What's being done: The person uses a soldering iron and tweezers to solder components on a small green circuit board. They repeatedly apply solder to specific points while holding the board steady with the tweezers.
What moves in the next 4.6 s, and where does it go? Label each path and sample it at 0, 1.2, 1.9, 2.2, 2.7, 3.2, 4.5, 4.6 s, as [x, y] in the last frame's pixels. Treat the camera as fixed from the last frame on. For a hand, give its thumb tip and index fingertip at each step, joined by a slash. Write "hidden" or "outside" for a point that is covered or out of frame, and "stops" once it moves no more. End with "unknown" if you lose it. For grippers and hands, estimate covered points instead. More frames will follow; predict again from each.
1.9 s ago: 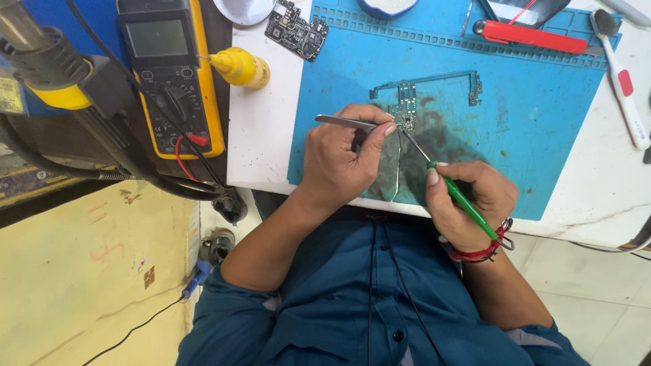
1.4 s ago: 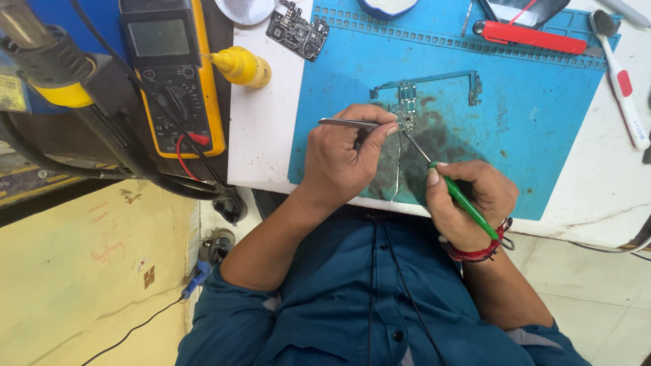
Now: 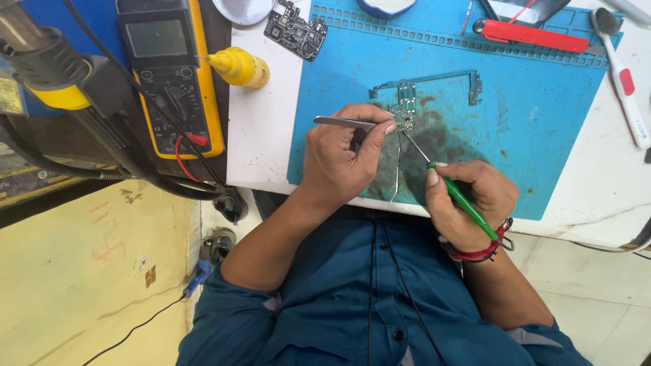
green-handled soldering iron: [452, 188] [462, 174] [441, 146] [468, 179] [451, 185] stops
metal tweezers: [353, 123] [354, 122] [309, 116] [343, 122] [349, 126] stops
green circuit board with a long narrow arm: [406, 105] [406, 106] [386, 106] stops
left hand: [390, 121]/[383, 115] [388, 121]/[383, 118] [357, 114]/[349, 103] [382, 121]/[377, 114] [387, 123]/[381, 117] stops
right hand: [433, 171]/[442, 169] [439, 159]/[444, 143] [413, 144]/[438, 103] [454, 161]/[462, 152] [433, 171]/[445, 168] stops

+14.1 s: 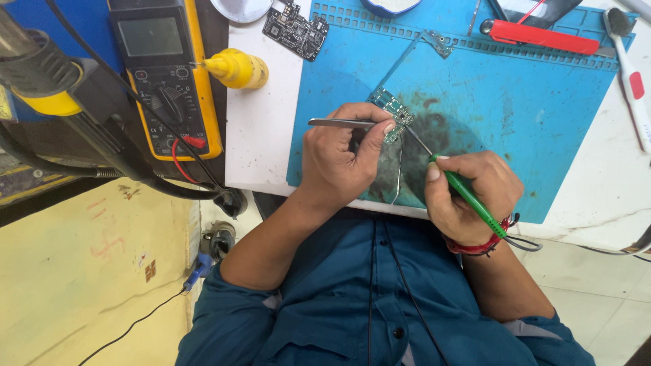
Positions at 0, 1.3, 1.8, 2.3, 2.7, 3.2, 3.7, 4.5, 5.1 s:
green-handled soldering iron: [454, 180] [452, 180] [451, 181] [452, 180] [457, 179] [495, 168] [493, 184] [460, 184] [461, 185]
right hand: [436, 164]/[445, 163] [433, 164]/[442, 163] [433, 164]/[441, 163] [433, 164]/[441, 163] [440, 162]/[451, 161] [462, 143]/[472, 146] [474, 162]/[477, 158] [443, 168]/[452, 167] [443, 169]/[452, 168]

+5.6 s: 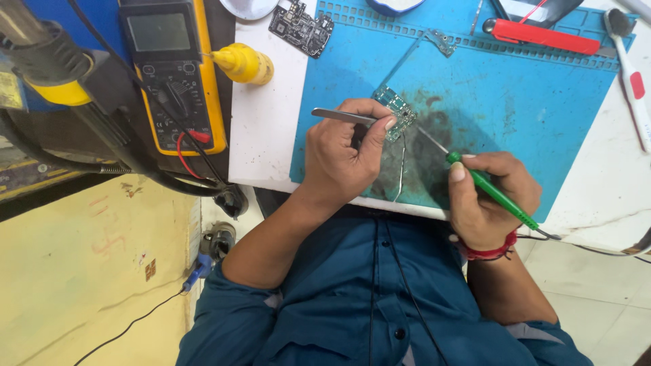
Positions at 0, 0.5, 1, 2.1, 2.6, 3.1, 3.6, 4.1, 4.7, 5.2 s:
green-handled soldering iron: [477, 178] [466, 176] [464, 175] [463, 176] stops
right hand: [458, 161]/[466, 163] [449, 161]/[459, 160] [446, 160]/[457, 159] [445, 161]/[456, 161] [444, 161]/[455, 161] stops

